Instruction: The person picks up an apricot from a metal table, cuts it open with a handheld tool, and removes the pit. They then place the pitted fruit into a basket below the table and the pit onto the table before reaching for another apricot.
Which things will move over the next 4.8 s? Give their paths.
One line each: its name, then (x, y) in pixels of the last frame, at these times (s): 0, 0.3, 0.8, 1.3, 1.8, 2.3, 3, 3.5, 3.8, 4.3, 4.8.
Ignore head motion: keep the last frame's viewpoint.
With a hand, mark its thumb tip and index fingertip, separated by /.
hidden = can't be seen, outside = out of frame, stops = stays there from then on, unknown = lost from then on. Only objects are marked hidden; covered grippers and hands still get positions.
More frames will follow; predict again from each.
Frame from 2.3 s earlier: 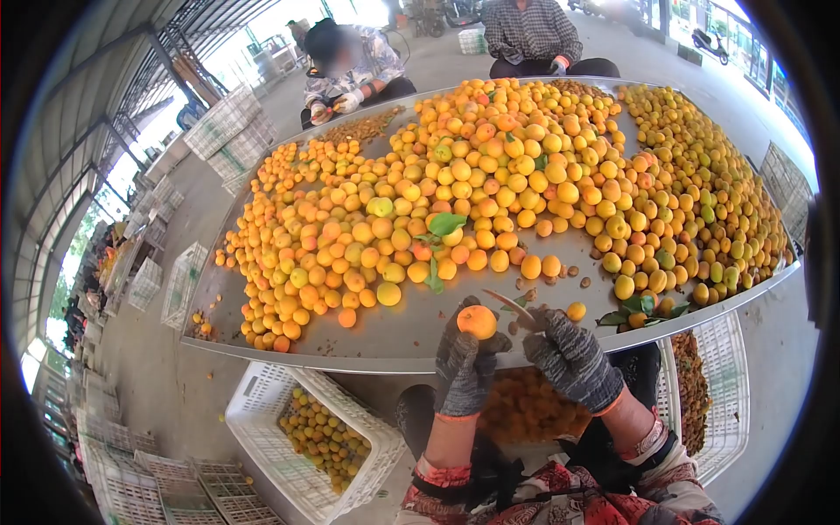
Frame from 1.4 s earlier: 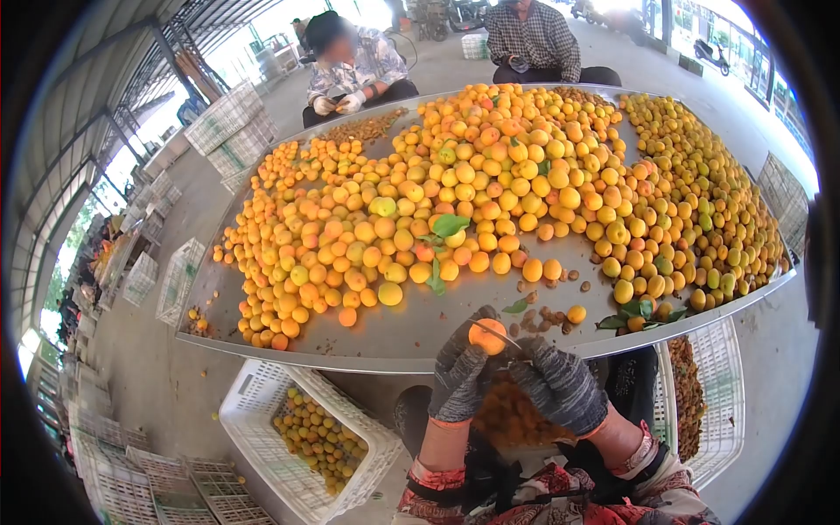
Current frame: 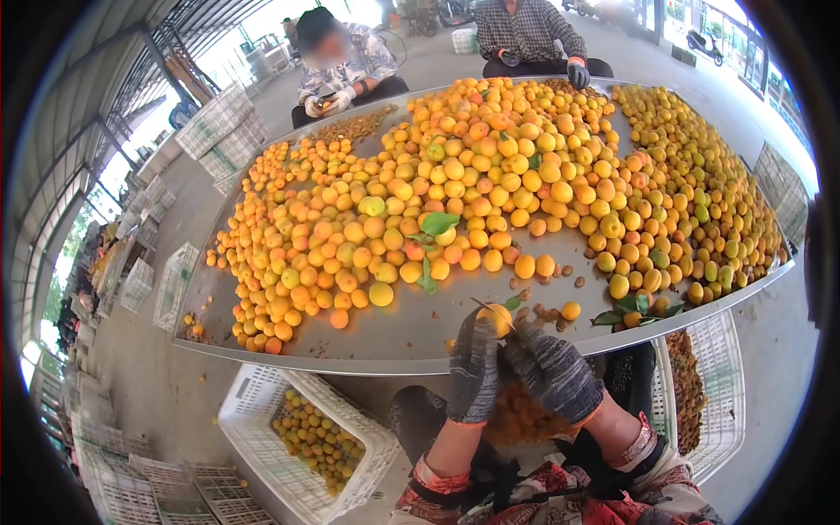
red-handled curved pitting knife: (512, 328) (506, 324) (502, 331) (528, 325) (549, 323) (550, 354) (581, 284) (551, 267) (513, 281) (511, 295) (521, 250)
orange apricot: (493, 320) (488, 316) (487, 316) (509, 336) (510, 336) (472, 336) (508, 344) (484, 312) (476, 310) (509, 346) (543, 384)
left hand: (494, 326)/(485, 310) (486, 322)/(478, 305) (483, 318)/(485, 312) (496, 336)/(504, 335) (475, 333)/(499, 325) (456, 333)/(474, 318) (485, 320)/(501, 323) (464, 298)/(487, 299) (459, 302)/(476, 295) (472, 314)/(478, 305) (526, 368)/(525, 349)
right hand: (517, 364)/(509, 340) (518, 357)/(509, 332) (510, 360)/(501, 338) (512, 359)/(507, 315) (544, 334)/(529, 316) (538, 369)/(527, 348) (567, 283)/(564, 255) (557, 244)/(555, 231) (498, 290)/(497, 280) (499, 314)/(504, 293) (528, 276)/(524, 246)

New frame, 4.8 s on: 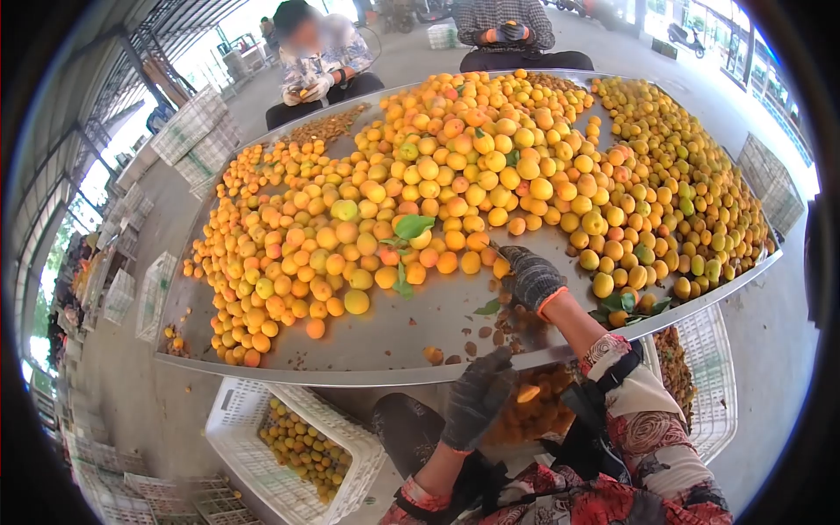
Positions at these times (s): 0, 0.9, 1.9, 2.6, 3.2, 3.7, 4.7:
red-handled curved pitting knife: (500, 252) (509, 310) (481, 351) (486, 344) (487, 343) (479, 339) (525, 346)
yellow-orange apricot: (501, 268) (441, 342) (458, 354) (471, 337) (472, 334) (466, 333) (492, 356)
left hand: (509, 377)/(507, 357) (436, 353)/(435, 321) (477, 371)/(468, 343) (456, 345)/(457, 328) (450, 336)/(463, 327) (473, 335)/(471, 325) (469, 357)/(482, 345)
right hand: (507, 279)/(503, 247) (517, 345)/(511, 320) (504, 390)/(487, 361) (502, 388)/(486, 357) (499, 377)/(485, 353) (495, 378)/(482, 355) (496, 378)/(501, 340)

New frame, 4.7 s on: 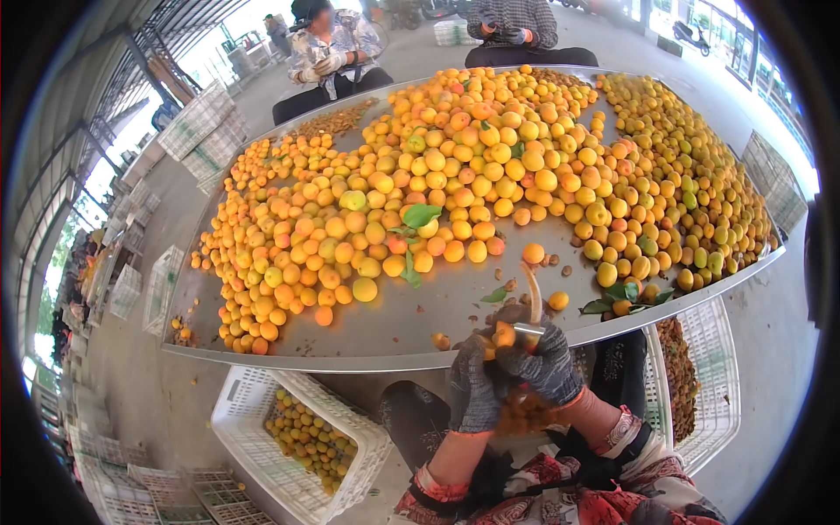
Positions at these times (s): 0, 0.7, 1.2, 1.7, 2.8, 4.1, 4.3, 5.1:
red-handled curved pitting knife: (530, 328) (541, 325) (536, 330) (587, 276) (518, 270) (526, 256) (540, 249) (498, 276)
yellow-orange apricot: (497, 339) (509, 330) (505, 324) (492, 334) (482, 301) (490, 308) (519, 344) hidden
red-blushed orange apricot: (533, 253) (533, 253) (533, 253) (533, 253) hidden (532, 246) (532, 252) (482, 281)
left hand: (475, 340)/(488, 330) (509, 348)/(493, 321) (508, 328)/(500, 305) (468, 320)/(493, 316) (459, 278)/(484, 289) (488, 304)/(483, 291) (528, 348)/(524, 321) (471, 283)/(473, 278)
right hand: (502, 359)/(507, 323) (536, 333)/(526, 322) (529, 339)/(521, 325) (577, 256)/(574, 243) (532, 238)/(534, 234) (511, 284)/(511, 267) (534, 263)/(539, 233) (488, 302)/(484, 267)

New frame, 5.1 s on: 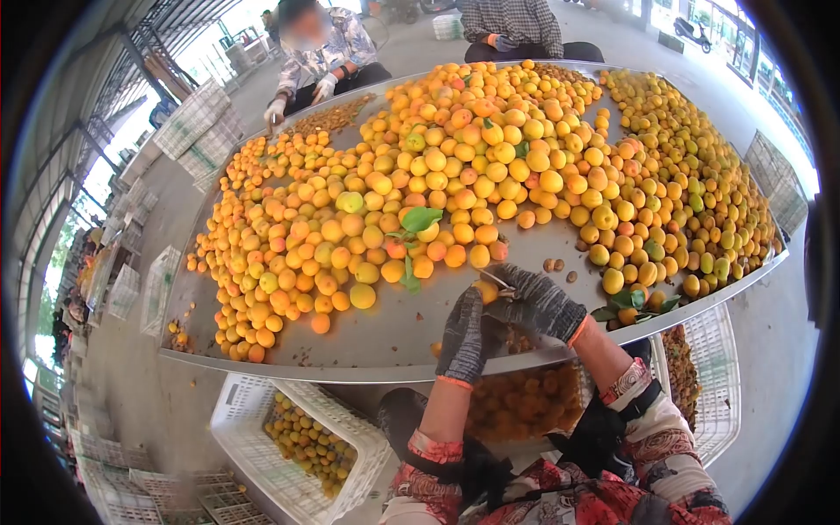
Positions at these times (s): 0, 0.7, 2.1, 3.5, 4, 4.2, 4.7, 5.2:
red-handled curved pitting knife: (503, 286) (499, 304) (495, 321) (497, 315) (494, 319) (490, 313) (504, 303) (487, 296)
red-blushed orange apricot: (486, 291) (456, 296) (470, 306) (484, 307) (480, 307) (474, 309) (488, 321) (486, 314)
left hand: (474, 294)/(476, 286) (449, 301)/(460, 288) (460, 314)/(469, 292) (469, 309)/(481, 301) (471, 310)/(479, 303) (476, 308)/(478, 303) (469, 315)/(480, 310) (457, 302)/(473, 302)
right hand: (492, 314)/(487, 276) (498, 324)/(494, 305) (501, 345)/(502, 321) (508, 348)/(501, 317) (503, 352)/(498, 322) (504, 344)/(489, 324) (499, 337)/(496, 296) (473, 335)/(482, 292)

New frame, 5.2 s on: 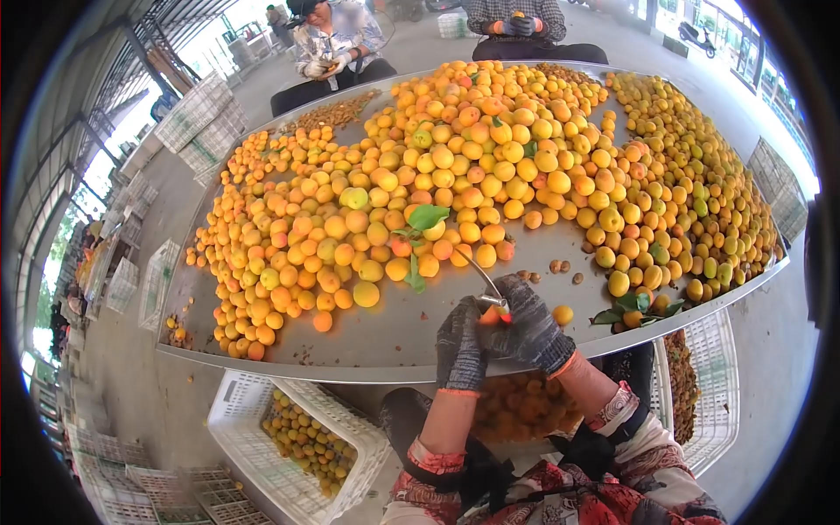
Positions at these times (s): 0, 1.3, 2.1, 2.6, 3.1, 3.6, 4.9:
red-handled curved pitting knife: (496, 297) (530, 349) (555, 268) (545, 257) (521, 267) (484, 318) (491, 277)
red-blushed orange apricot: (493, 315) (472, 314) (478, 319) (483, 322) (469, 305) (464, 301) hidden
small yellow apricot: (484, 256) (484, 256) (484, 256) (484, 256) (484, 256) (484, 256) (471, 279)
left hand: (465, 302)/(480, 302) (457, 305)/(477, 294) (458, 300)/(476, 303) (467, 300)/(482, 301) (451, 290)/(471, 292) (445, 286)/(472, 289) (458, 298)/(469, 292)
right hand: (480, 336)/(490, 293) (517, 367)/(512, 346) (541, 249)/(535, 237) (540, 233)/(535, 236) (491, 259)/(492, 251) (483, 328)/(474, 300) (480, 293)/(477, 266)

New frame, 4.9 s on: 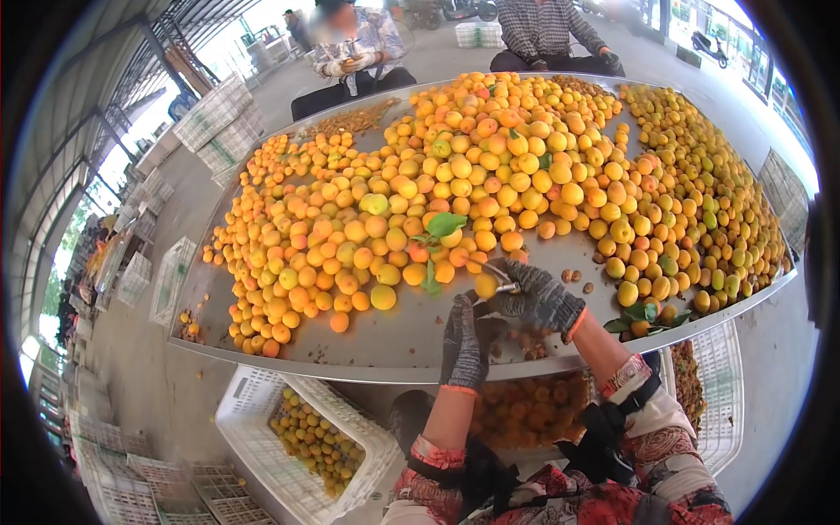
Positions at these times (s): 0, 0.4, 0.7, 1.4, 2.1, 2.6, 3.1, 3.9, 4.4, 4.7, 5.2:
red-handled curved pitting knife: (505, 283) (522, 293) (520, 314) (513, 320) (501, 317) (505, 314) (510, 315) (511, 316) (512, 316) (515, 321) (519, 320)
small yellow apricot: (486, 285) (480, 308) (479, 306) (484, 306) (482, 309) (488, 312) (490, 308) (497, 312) stops
left hand: (473, 302)/(484, 297) (478, 316)/(476, 293) (481, 319)/(473, 294) (482, 316)/(477, 294) (488, 320)/(479, 304) (495, 318)/(487, 296) (481, 309)/(491, 306) (490, 313)/(495, 302) (493, 312)/(499, 304) (492, 314)/(499, 308) (501, 315)/(501, 303)
right hand: (494, 299)/(492, 273) (521, 318)/(516, 290) (527, 341)/(525, 314) (516, 347)/(512, 325) (502, 348)/(504, 322) (507, 340)/(502, 314) (517, 342)/(514, 316) (517, 352)/(509, 331) (515, 354)/(509, 326) (521, 355)/(519, 319) (533, 353)/(512, 331)

